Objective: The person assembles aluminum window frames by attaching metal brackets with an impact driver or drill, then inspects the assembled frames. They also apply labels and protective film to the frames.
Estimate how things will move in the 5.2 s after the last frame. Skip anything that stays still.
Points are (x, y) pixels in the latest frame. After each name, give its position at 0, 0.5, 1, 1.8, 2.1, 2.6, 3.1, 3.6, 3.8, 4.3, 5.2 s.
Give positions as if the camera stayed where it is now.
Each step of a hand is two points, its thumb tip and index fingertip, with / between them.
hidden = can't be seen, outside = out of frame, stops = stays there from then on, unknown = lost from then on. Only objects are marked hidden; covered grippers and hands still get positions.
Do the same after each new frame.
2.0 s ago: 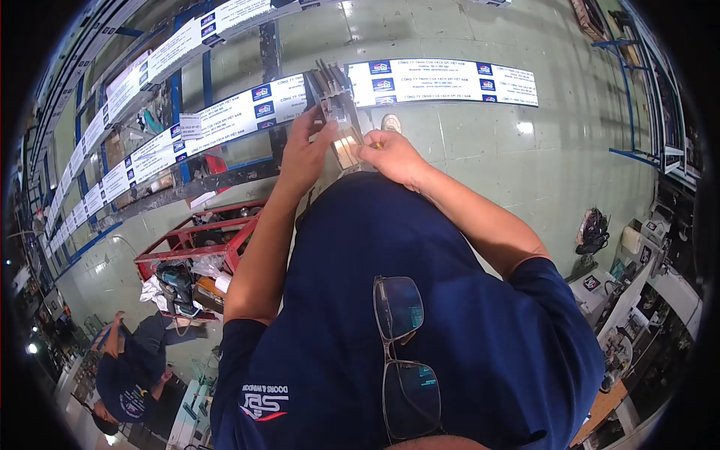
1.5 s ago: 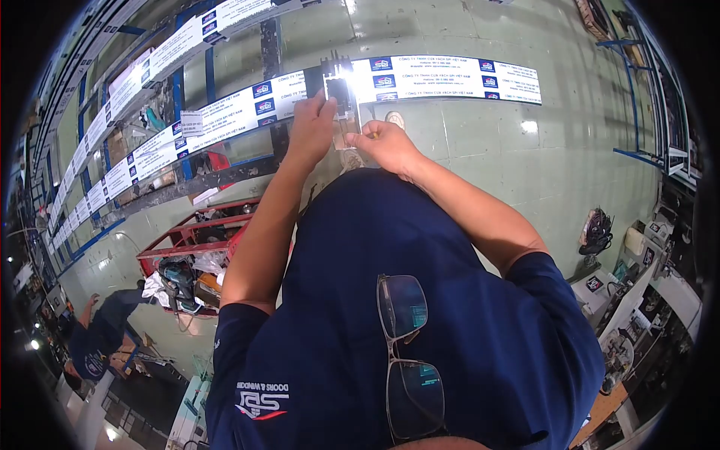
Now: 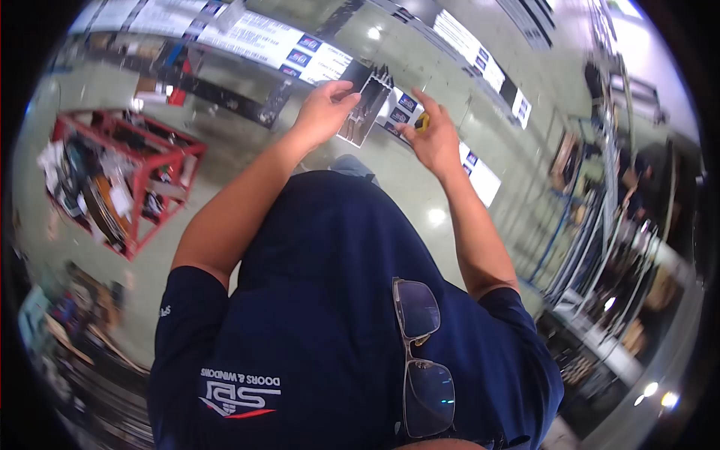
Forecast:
yellow tape measure: (423, 120) (395, 77) stops
left hand: (358, 96)/(350, 86) (328, 126)/(328, 108) (368, 139)/(335, 116) (373, 153)/(337, 138) (377, 161)/(342, 147) (368, 141)/(339, 119) (367, 142)/(332, 120) (367, 142)/(332, 119) (370, 149)/(337, 134) (365, 140)/(332, 120) (366, 139)/(334, 121)
right hand: (399, 124)/(414, 96) (391, 89)/(364, 67) stops

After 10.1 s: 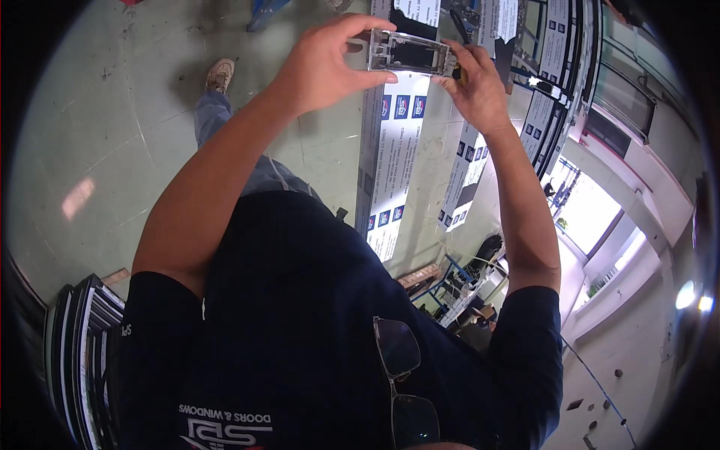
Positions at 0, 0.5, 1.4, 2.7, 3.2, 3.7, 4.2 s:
short hollow aluminum profile section: (412, 54) (420, 62) (406, 51) (410, 57) (375, 48) (392, 50) (409, 63)
yellow tape measure: (460, 75) hidden hidden outside outside outside outside
left hand: (385, 75)/(391, 29) (382, 85)/(391, 8) (394, 71)/(384, 31) (385, 25)/(381, 34) (392, 46)/(386, 49) (401, 58)/(378, 49) (395, 56)/(374, 55)
right hand: (436, 77)/(448, 41) (442, 90)/(474, 59) (439, 52)/(440, 56) outside outside outside unknown

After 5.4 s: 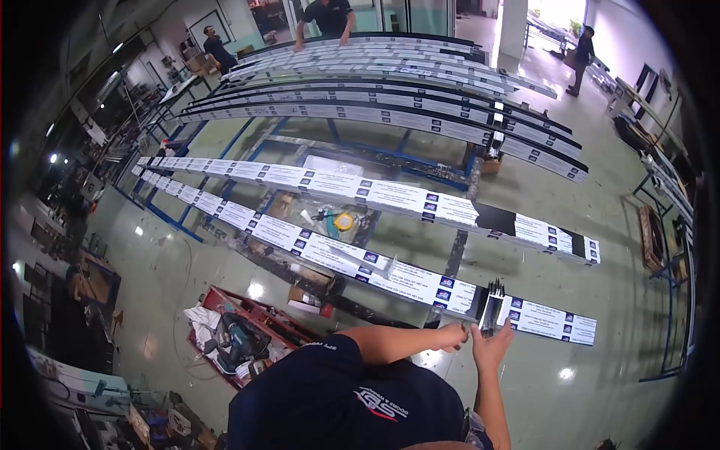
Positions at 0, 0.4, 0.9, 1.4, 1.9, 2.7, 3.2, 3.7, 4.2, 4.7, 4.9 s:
left hand: (469, 337)/(470, 336) (457, 344)/(473, 340) (449, 333)/(470, 323) (460, 306)/(477, 289) (448, 316)/(466, 296) (494, 289)/(494, 285) (493, 289)/(492, 288) stops
right hand: (475, 328)/(510, 319) (472, 320)/(505, 317) (421, 313)/(428, 309) (436, 293)/(447, 285) (476, 324)/(505, 325) (480, 332)/(495, 335) stops

